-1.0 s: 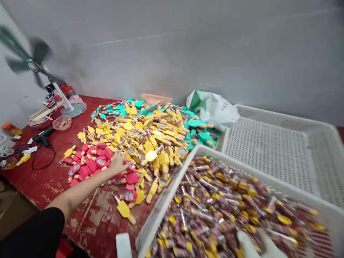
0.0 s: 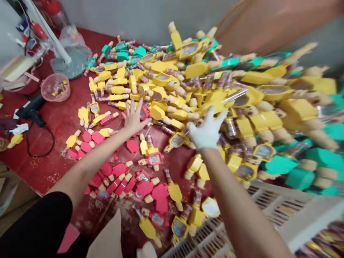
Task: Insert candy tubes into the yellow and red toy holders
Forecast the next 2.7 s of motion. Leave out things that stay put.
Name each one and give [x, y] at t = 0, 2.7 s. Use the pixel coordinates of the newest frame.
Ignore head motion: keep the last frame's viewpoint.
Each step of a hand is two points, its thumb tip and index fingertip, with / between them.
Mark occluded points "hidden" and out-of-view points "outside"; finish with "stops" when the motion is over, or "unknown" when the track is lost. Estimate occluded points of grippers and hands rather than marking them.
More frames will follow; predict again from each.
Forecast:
pile of yellow toy holders: [188, 97] [270, 182]
left hand: [151, 125]/[143, 105] outside/[215, 246]

